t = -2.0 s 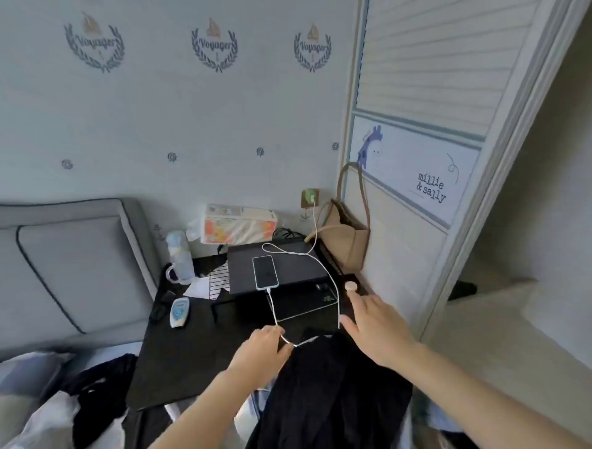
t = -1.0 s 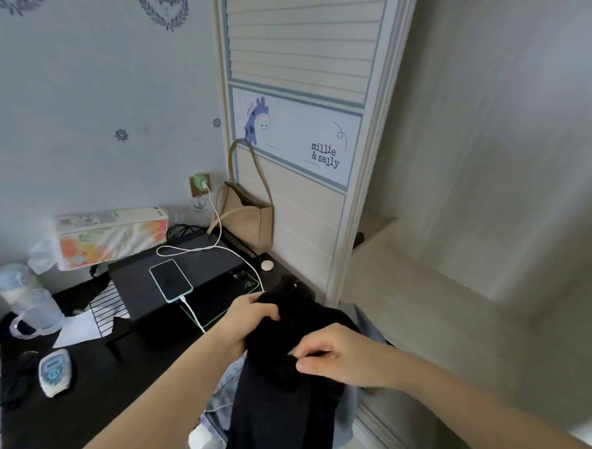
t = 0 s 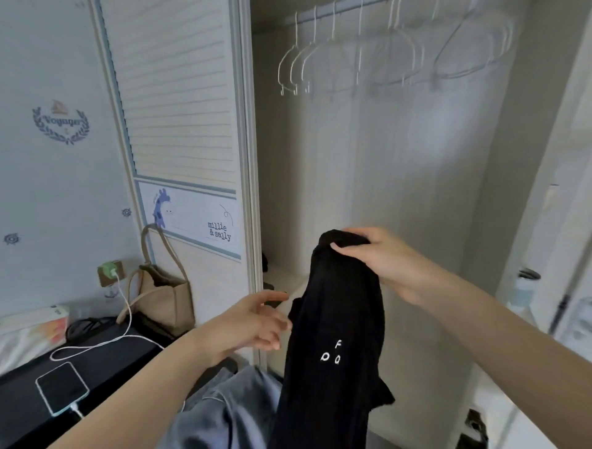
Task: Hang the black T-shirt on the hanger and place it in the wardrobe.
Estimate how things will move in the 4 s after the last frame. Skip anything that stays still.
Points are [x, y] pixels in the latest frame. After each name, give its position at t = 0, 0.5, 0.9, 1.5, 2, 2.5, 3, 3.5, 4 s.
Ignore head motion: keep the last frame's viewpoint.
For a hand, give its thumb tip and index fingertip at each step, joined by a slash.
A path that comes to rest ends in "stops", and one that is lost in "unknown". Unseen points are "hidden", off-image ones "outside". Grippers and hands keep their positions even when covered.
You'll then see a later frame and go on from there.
black T-shirt with white lettering: [333, 352] [371, 340] [337, 336] [343, 332] [431, 347] [451, 359] [385, 301] [358, 245] [367, 226]
left hand: [282, 336]/[292, 300] [366, 253]/[370, 262] [347, 226]/[336, 244] [321, 232]/[324, 231] [383, 243]/[393, 242] [411, 254]/[395, 276] [343, 187]/[334, 195] [291, 181]/[287, 184] [317, 157]/[321, 157]
right hand: [329, 248]/[321, 243] [364, 223]/[361, 224] [370, 235]/[372, 241] [350, 236]/[354, 251] [370, 239]/[372, 258] [423, 230]/[421, 253] [427, 241]/[433, 242] [423, 168]/[415, 173] [424, 176]/[428, 190]

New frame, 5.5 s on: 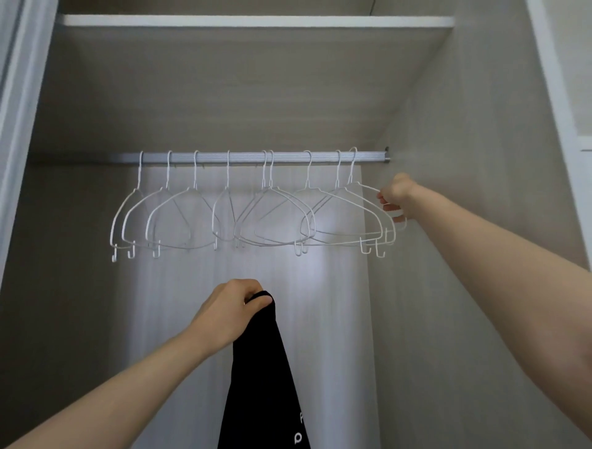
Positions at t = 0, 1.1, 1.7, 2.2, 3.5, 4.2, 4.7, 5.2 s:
black T-shirt with white lettering: [264, 384] outside outside outside outside outside outside outside
white wire hanger: [353, 213] outside outside outside [289, 402] [231, 448] [262, 415] [283, 404]
left hand: [267, 295]/[258, 309] [214, 431]/[198, 447] [178, 424]/[172, 437] [165, 394]/[108, 423] [244, 336]/[252, 361] [211, 385]/[221, 398] [173, 400]/[178, 413] [198, 379]/[200, 394]
right hand: [387, 195]/[379, 198] [417, 438]/outside outside outside outside outside [374, 414]/[405, 430] [368, 387]/[361, 395]

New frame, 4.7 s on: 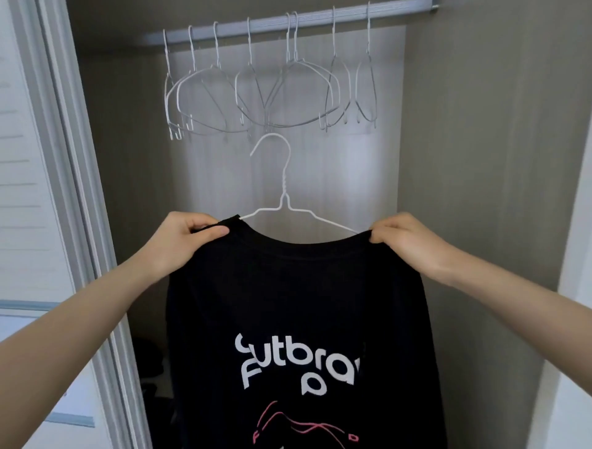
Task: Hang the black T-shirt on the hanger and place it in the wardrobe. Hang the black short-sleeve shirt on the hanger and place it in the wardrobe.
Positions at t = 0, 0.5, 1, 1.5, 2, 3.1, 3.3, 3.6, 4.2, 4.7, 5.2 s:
black T-shirt with white lettering: [301, 347] [305, 337] [338, 319] [471, 293] [444, 199] [403, 231] [397, 237] [391, 272] [391, 272] hidden hidden
white wire hanger: [285, 231] [298, 226] [301, 208] [370, 126] [382, 7] [388, 61] [388, 61] [388, 61] hidden hidden hidden
left hand: [226, 228]/[231, 235] [241, 216]/[243, 224] [266, 224]/[270, 232] [391, 207]/[393, 178] [433, 182]/[417, 91] [377, 205]/[386, 171] [368, 226]/[374, 198] [344, 274]/[347, 249] outside unknown
right hand: [369, 237]/[389, 244] [368, 222]/[361, 226] [398, 199]/[381, 226] [461, 89]/[459, 117] outside [394, 125]/[398, 82] [384, 153]/[394, 112] [361, 223]/[373, 184] outside unknown

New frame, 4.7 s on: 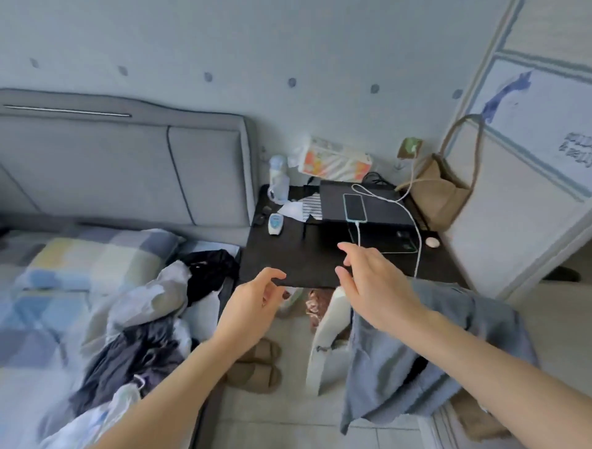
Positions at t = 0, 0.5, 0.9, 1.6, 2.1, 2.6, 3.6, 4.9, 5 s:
plain black short-sleeve shirt: [209, 270] [209, 270] [209, 270] [209, 270] [196, 265] [158, 242] [193, 304] outside outside
left hand: [278, 288]/[284, 277] [120, 320]/[126, 316] [127, 292]/[133, 293] [196, 287]/[194, 274] [181, 275]/[182, 276] [148, 214]/[148, 217] [104, 250]/[113, 257] [584, 298]/[578, 299] outside
right hand: [339, 269]/[342, 246] [171, 274]/[176, 263] [179, 255]/[185, 253] [213, 270]/[201, 265] [193, 275]/[190, 269] [164, 216]/[158, 204] [175, 244]/[184, 261] outside outside

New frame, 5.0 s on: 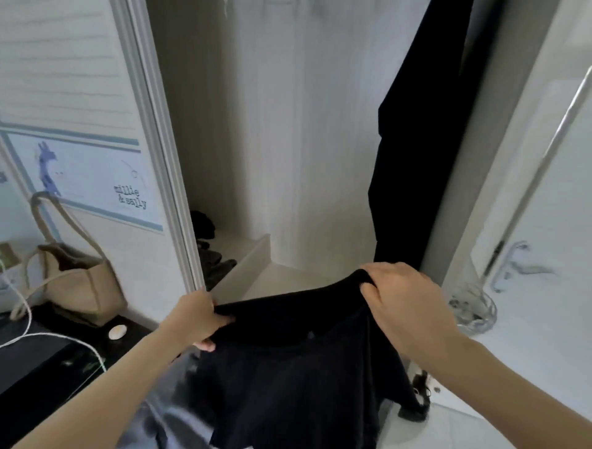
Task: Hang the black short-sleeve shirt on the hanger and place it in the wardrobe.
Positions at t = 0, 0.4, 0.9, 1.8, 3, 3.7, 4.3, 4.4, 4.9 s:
plain black short-sleeve shirt: [296, 370] [310, 307] [288, 254] [297, 115] [265, 165] [230, 235] [264, 207] [268, 209] [262, 222]
white wire hanger: hidden outside outside outside outside [288, 138] [299, 150] [300, 152] [311, 164]
left hand: [228, 315]/[218, 320] [244, 253]/[251, 255] [261, 170]/[261, 174] [298, 43]/[294, 59] [274, 88]/[261, 101] [236, 140]/[229, 152] [265, 92]/[280, 91] [272, 96]/[283, 96] [296, 96]/[305, 105]
right hand: [364, 279]/[371, 296] [373, 234]/[380, 250] [364, 237]/[374, 248] outside outside [327, 121]/[323, 122] [329, 163]/[321, 168] [329, 161]/[318, 165] [377, 160]/[321, 181]

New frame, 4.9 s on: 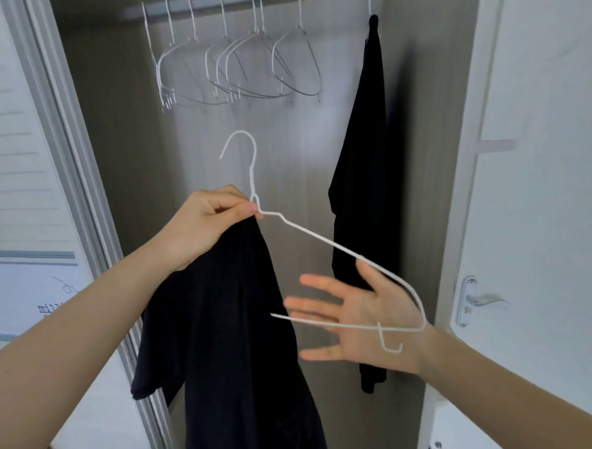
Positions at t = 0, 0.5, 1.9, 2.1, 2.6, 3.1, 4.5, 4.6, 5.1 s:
plain black short-sleeve shirt: [236, 343] [241, 332] [273, 344] [274, 336] [263, 299] [307, 248] [332, 169] [332, 174] [315, 208]
white wire hanger: [278, 264] [263, 238] [277, 236] [256, 230] [244, 203] [313, 87] [329, 29] [325, 28] [303, 36]
left hand: [255, 206]/[265, 214] [233, 189]/[246, 192] [212, 229]/[207, 249] [191, 223]/[191, 239] [202, 213]/[207, 200] [308, 146]/[311, 132] [311, 168]/[319, 164] [309, 171]/[315, 169] [278, 231]/[283, 227]
right hand: [347, 260]/[295, 287] [288, 370]/[279, 328] [324, 250]/[321, 236] [333, 248]/[329, 232] [325, 202]/[312, 221] [310, 101]/[310, 105] [340, 53]/[345, 37] [341, 75]/[337, 38] [293, 176]/[298, 143]

